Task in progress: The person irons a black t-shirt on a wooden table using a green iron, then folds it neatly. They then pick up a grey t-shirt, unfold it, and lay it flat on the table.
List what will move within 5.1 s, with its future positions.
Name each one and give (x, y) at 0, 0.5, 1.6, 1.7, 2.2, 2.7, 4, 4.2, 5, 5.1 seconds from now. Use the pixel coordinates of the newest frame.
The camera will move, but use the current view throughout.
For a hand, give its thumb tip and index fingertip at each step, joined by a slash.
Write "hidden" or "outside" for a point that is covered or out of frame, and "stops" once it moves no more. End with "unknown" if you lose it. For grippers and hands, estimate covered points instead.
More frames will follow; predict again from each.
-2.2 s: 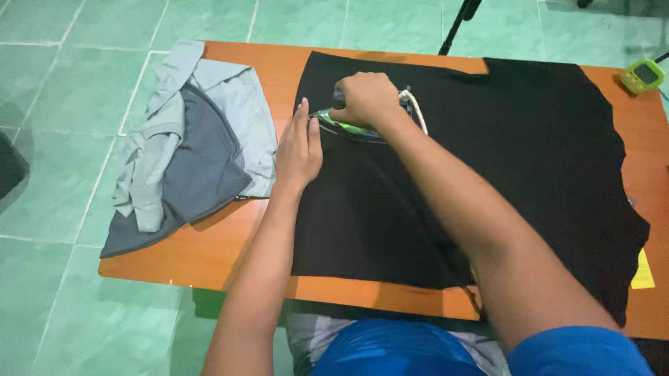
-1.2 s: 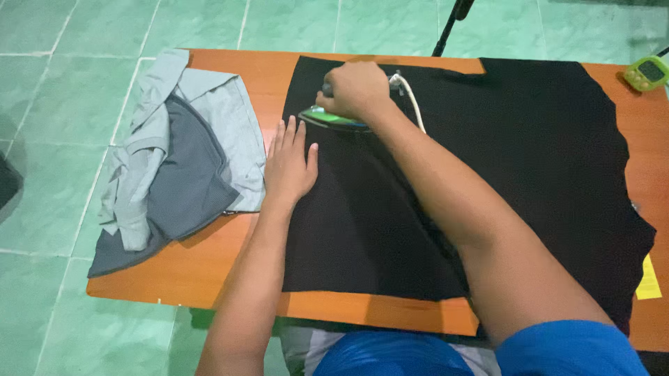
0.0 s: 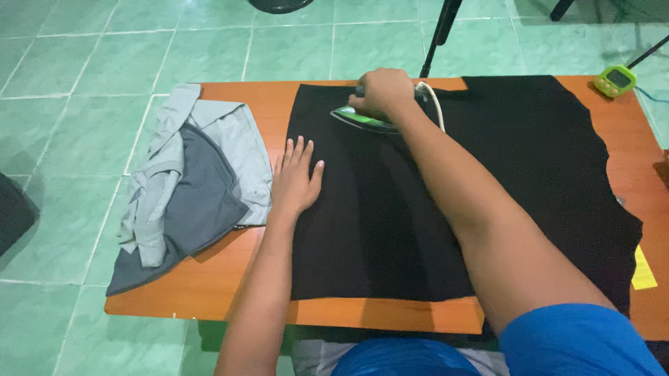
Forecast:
green clothes iron: (378, 113) (394, 117) (408, 142) (407, 136) (418, 138) (421, 140) (591, 193) (530, 185) (466, 146) (466, 145)
left hand: (320, 164)/(309, 142) (321, 166)/(309, 143) (322, 168)/(312, 144) (322, 167)/(312, 142) (321, 166)/(312, 143) (322, 167)/(311, 143) (418, 268)/(428, 242) (477, 297)/(488, 289) (498, 313)/(508, 301) (502, 311)/(516, 297)
right hand: (351, 102)/(364, 92) (368, 107)/(383, 96) (381, 141)/(396, 128) (383, 131)/(398, 119) (391, 130)/(407, 118) (393, 131)/(409, 119) (583, 167)/(611, 180) (506, 170)/(534, 149) (438, 138)/(456, 124) (439, 139)/(456, 121)

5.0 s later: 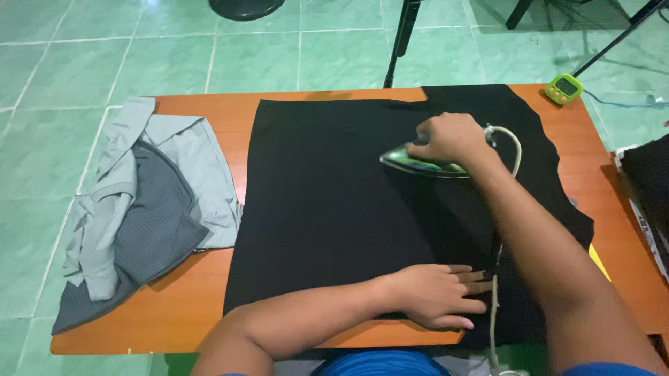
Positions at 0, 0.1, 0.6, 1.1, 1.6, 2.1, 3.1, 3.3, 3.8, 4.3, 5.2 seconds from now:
green clothes iron: (434, 158) (434, 156) (441, 137) (456, 129) (476, 129) (490, 134) (495, 130) (503, 160) (507, 145) (501, 136) (505, 140)
left hand: (470, 325)/(479, 311) (473, 324)/(486, 308) (470, 323)/(491, 300) (471, 319)/(492, 290) (472, 320)/(488, 293) (474, 318)/(484, 296) (474, 318)/(484, 296) (472, 316)/(484, 293) (471, 320)/(485, 296) (474, 326)/(488, 301) (472, 328)/(490, 305)
right hand: (407, 151)/(424, 136) (407, 151)/(424, 133) (416, 126)/(433, 112) (433, 112)/(452, 104) (460, 100)/(482, 103) (475, 108)/(492, 109) (477, 109)/(501, 103) (477, 141)/(511, 128) (489, 132)/(520, 125) (486, 115)/(514, 111) (489, 119)/(515, 116)

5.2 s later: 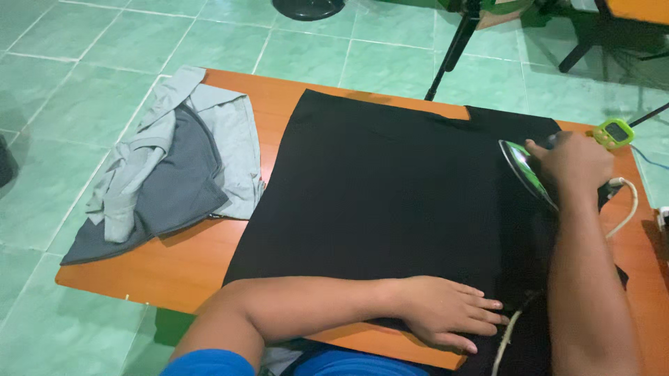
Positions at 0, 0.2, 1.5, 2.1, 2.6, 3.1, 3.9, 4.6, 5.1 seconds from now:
green clothes iron: (539, 171) (539, 172) (563, 199) (561, 201) (558, 195) (546, 187) (524, 164) (529, 165) (485, 215)
right hand: (527, 147)/(555, 149) (527, 146)/(555, 147) (554, 170)/(591, 172) (557, 171)/(590, 179) (546, 166)/(579, 166) (522, 175)/(553, 163) (511, 136)/(538, 130) (517, 135)/(546, 130) (465, 201)/(494, 195)

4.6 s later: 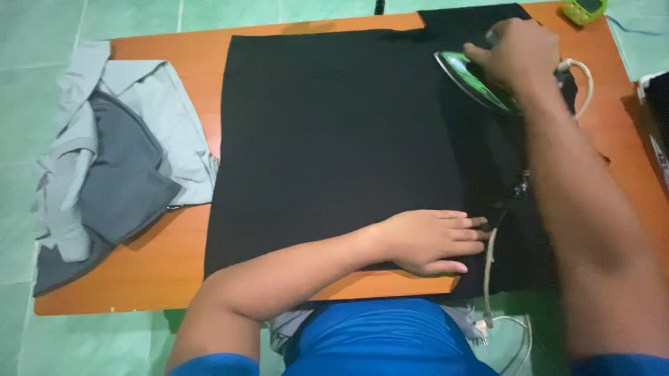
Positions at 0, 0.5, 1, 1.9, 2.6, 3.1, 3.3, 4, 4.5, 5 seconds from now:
green clothes iron: (486, 78) (451, 142) (450, 140) (456, 141) (479, 125) (464, 129) (450, 108) (466, 124) (484, 150) (487, 131)
right hand: (468, 48)/(497, 35) (428, 134)/(456, 120) (432, 136)/(458, 112) (439, 132)/(467, 114) (460, 110)/(497, 97) (440, 115)/(467, 100) (424, 93)/(448, 76) (441, 107)/(468, 92) (460, 135)/(491, 121) (465, 113)/(494, 105)

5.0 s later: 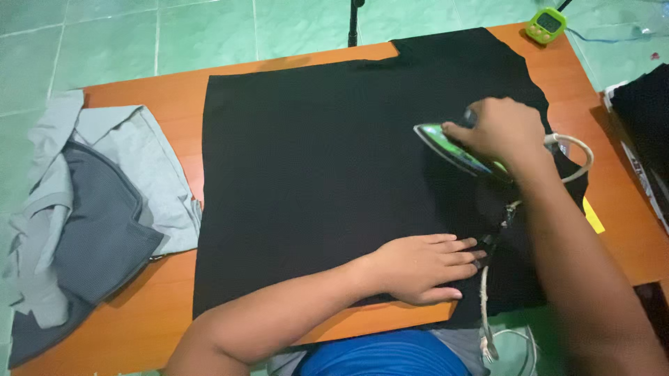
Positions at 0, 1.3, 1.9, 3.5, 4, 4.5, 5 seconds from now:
green clothes iron: (468, 148) (481, 130) (482, 129) (460, 148) (467, 126) stops
right hand: (445, 132)/(472, 122) (461, 104)/(488, 92) (465, 104)/(496, 96) (438, 145)/(463, 121) (448, 104)/(473, 95) (445, 106)/(473, 101) (447, 98)/(472, 84)

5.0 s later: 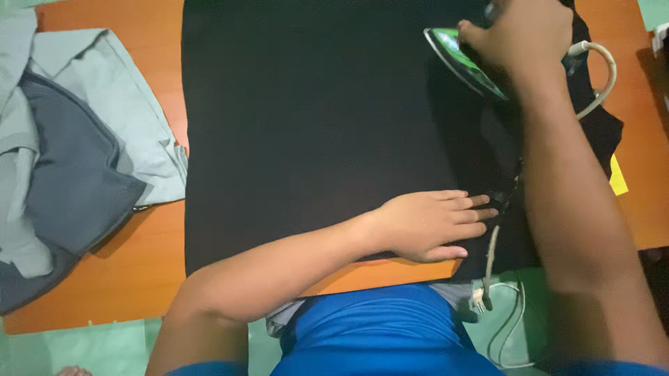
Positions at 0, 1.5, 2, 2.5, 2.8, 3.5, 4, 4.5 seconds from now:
green clothes iron: (479, 63) (446, 93) (425, 103) (424, 103) (414, 121) (413, 181) (443, 171) (428, 174)
left hand: (465, 253)/(480, 227) (454, 243)/(473, 215) (448, 239)/(460, 218) (436, 250)/(464, 231) (407, 201)/(410, 193) (310, 110)/(292, 78) stops
right hand: (463, 30)/(494, 12) (417, 78)/(445, 53) (398, 95)/(423, 71) (397, 100)/(419, 79) (386, 117)/(408, 91) (388, 186)/(407, 165) (418, 172)/(443, 158) (398, 167)/(424, 143)

